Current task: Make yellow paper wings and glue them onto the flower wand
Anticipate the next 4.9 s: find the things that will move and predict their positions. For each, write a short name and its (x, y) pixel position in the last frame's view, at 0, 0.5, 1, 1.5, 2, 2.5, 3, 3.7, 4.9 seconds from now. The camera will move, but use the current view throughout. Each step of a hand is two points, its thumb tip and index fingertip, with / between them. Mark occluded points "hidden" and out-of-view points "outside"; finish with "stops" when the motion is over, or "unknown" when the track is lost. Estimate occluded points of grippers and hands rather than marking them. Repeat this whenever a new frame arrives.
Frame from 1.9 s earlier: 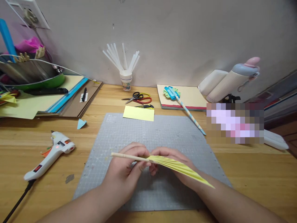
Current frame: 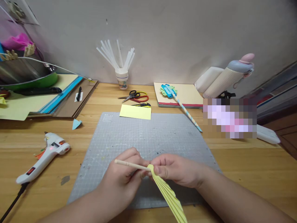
yellow pleated paper wings: (165, 189) (166, 192) (162, 186) (161, 188) (161, 195) (158, 197) (158, 192) (151, 169) (145, 154)
thin wooden stick: (143, 168) (144, 177) (141, 165) (140, 172) (150, 194) (144, 185) (146, 182) (143, 154) (136, 149)
left hand: (146, 168)/(149, 174) (148, 172)/(153, 175) (146, 166)/(146, 171) (142, 171)/(144, 179) (151, 216)/(153, 192) (150, 214)/(168, 190) (155, 209)/(161, 181) (151, 175)/(148, 161) (145, 157)/(138, 154)
right hand: (154, 170)/(156, 182) (159, 179)/(157, 186) (152, 169)/(151, 177) (153, 176)/(154, 183) (163, 195)/(157, 204) (160, 193)/(156, 202) (158, 184)/(150, 198) (157, 169)/(153, 174) (148, 164)/(137, 160)

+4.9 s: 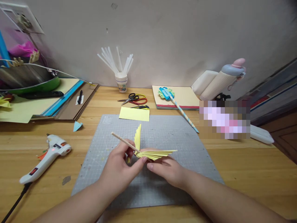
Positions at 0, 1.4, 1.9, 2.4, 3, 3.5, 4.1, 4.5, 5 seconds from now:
yellow pleated paper wings: (143, 154) (146, 150) (143, 159) (147, 156) (147, 157) (147, 158) (148, 156) (148, 159) (147, 159)
thin wooden stick: (135, 149) (150, 159) (139, 151) (144, 145) (139, 149) (141, 151) (140, 150) (139, 153) (140, 154)
left hand: (143, 156)/(137, 154) (148, 152)/(146, 153) (140, 150)/(139, 141) (145, 154)/(143, 144) (146, 159)/(143, 159) (144, 160)/(144, 161) (143, 158)/(145, 161) (145, 163)/(142, 163) (145, 162)/(145, 163)
right hand: (145, 163)/(135, 160) (149, 147)/(147, 162) (144, 156)/(141, 164) (147, 152)/(146, 159) (146, 161)/(147, 166) (147, 155)/(147, 164) (146, 159)/(150, 167) (145, 162)/(151, 170) (146, 162)/(151, 169)

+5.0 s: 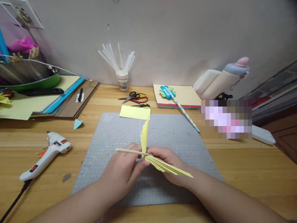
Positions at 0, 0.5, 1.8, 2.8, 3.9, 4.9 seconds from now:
thin wooden stick: (142, 153) (142, 153) (152, 144) (155, 142) (143, 150) (138, 155)
left hand: (147, 160)/(146, 162) (146, 160)/(144, 165) (149, 152)/(146, 164) (148, 150)/(142, 163) (146, 160)/(150, 160) (145, 161)/(144, 167)
right hand: (147, 161)/(152, 168) (149, 155)/(152, 163) (147, 155)/(151, 156) (150, 150)/(151, 155) (150, 149)/(154, 161) (149, 160)/(155, 168)

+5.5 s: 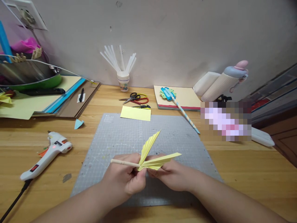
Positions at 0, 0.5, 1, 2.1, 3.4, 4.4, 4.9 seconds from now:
yellow pleated paper wings: (148, 163) (144, 155) (146, 154) (151, 158) (152, 164) (141, 146) (148, 151)
thin wooden stick: (136, 165) (134, 157) (137, 153) (142, 159) (142, 162) (170, 122) (175, 126)
left hand: (143, 167)/(137, 176) (142, 161)/(143, 169) (144, 159)/(144, 165) (150, 163)/(158, 159) (151, 173)/(164, 170) (143, 150)/(143, 155) (151, 154)/(148, 157)
right hand: (145, 172)/(149, 183) (145, 162)/(147, 175) (150, 155)/(145, 163) (146, 182)/(136, 152) (148, 178)/(137, 169) (170, 134)/(166, 124) (151, 149)/(151, 151)

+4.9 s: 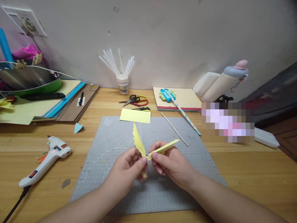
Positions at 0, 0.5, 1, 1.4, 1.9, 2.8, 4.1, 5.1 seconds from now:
left hand: (151, 159)/(148, 161) (151, 160)/(149, 164) (148, 159)/(150, 166) (149, 159)/(149, 165) (153, 165)/(149, 170) (149, 160)/(147, 166) (153, 163)/(148, 168) (144, 151)/(142, 156)
right hand: (151, 153)/(151, 155) (147, 160)/(150, 158) (148, 163)/(148, 156) (149, 163)/(148, 155) (152, 159)/(150, 160) (148, 160)/(149, 159) (147, 158)/(150, 161) (150, 150)/(148, 158)

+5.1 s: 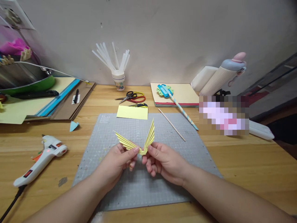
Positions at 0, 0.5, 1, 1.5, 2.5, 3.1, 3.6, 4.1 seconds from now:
left hand: (140, 147)/(138, 152) (140, 147)/(139, 152) (142, 150)/(138, 159) (144, 155)/(140, 161) (144, 155)/(140, 160) (144, 153)/(142, 156) (146, 159)/(144, 146) (143, 159)/(145, 143)
right hand: (146, 146)/(144, 154) (147, 149)/(141, 159) (146, 149)/(139, 162) (146, 155)/(141, 165) (145, 150)/(142, 177) (146, 150)/(144, 163) (147, 148)/(143, 165) (146, 150)/(142, 170)

